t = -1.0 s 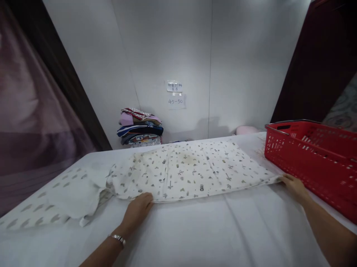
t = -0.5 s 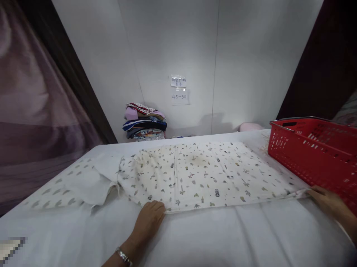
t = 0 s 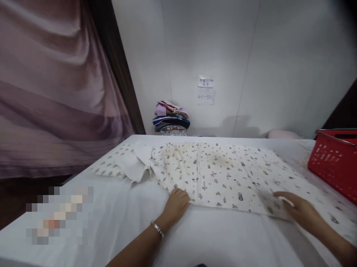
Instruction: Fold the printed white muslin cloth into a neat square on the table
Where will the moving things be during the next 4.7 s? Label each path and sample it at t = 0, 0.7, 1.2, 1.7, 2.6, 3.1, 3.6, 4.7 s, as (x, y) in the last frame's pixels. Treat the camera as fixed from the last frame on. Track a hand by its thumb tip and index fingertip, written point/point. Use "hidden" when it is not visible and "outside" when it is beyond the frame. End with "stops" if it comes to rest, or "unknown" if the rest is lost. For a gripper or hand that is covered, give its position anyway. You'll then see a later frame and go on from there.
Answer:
printed white muslin cloth: (209, 172) (201, 167) (201, 166) (202, 166) (197, 165) (195, 163) (189, 163) (156, 171)
left hand: (189, 202)/(190, 204) (190, 205)/(188, 205) (163, 188)/(167, 183) (153, 171)/(149, 173) (124, 171)/(119, 166) (109, 174)/(101, 173) (109, 178)/(107, 180) (93, 175)/(99, 172)
right hand: (284, 199)/(278, 196) (193, 204)/(189, 201) (194, 206)/(191, 206) stops

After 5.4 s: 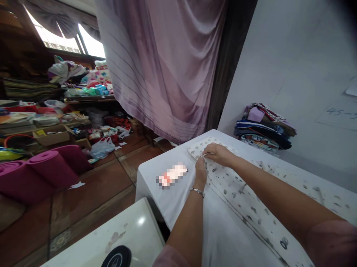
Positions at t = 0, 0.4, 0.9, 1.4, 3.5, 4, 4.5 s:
printed white muslin cloth: (282, 202) (281, 201) (298, 209) (300, 224) (322, 227) (295, 203) (255, 187)
left hand: (203, 157)/(207, 154) (207, 159)/(208, 165) (209, 161)/(210, 164) (202, 160)/(204, 163) unknown
right hand: (206, 156)/(203, 157) (205, 156)/(203, 156) (206, 158)/(200, 155) (224, 170)/(224, 166) (297, 122)/(289, 122) (263, 110)/(259, 106) (222, 127)/(223, 123)

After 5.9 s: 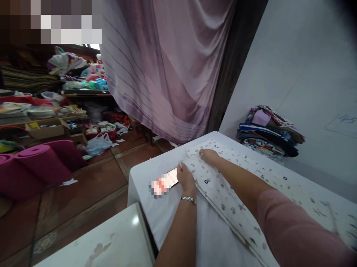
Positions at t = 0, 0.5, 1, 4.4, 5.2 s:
printed white muslin cloth: (286, 189) (285, 190) (285, 191) (268, 212) (305, 237)
left hand: (183, 164)/(186, 165) (185, 163)/(187, 161) (186, 164)/(187, 158) unknown

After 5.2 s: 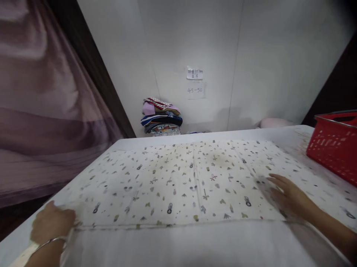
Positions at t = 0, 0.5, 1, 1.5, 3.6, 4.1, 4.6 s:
right hand: (271, 187)/(266, 178) (240, 191)/(235, 180) (271, 192)/(266, 181) (254, 173)/(254, 166) unknown

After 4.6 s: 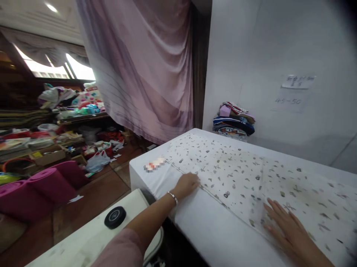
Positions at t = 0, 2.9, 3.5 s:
printed white muslin cloth: (259, 182) (323, 219) (299, 202)
left hand: (199, 183)/(199, 183) (295, 232)/(309, 222) (228, 185)/(237, 182)
right hand: (268, 229)/(264, 206) (348, 237)/outside outside

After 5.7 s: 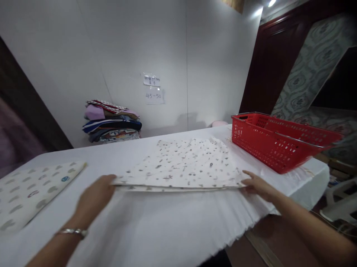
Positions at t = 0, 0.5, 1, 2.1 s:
printed white muslin cloth: (187, 165) (162, 186) (158, 184) (164, 181)
left hand: (110, 182)/(114, 178) (118, 196)/(120, 192) (196, 218)/(198, 220) (189, 223)/(188, 228)
right hand: (240, 181)/(241, 171) (202, 234)/(204, 195) (216, 179)/(212, 173) (215, 157)/(217, 157)

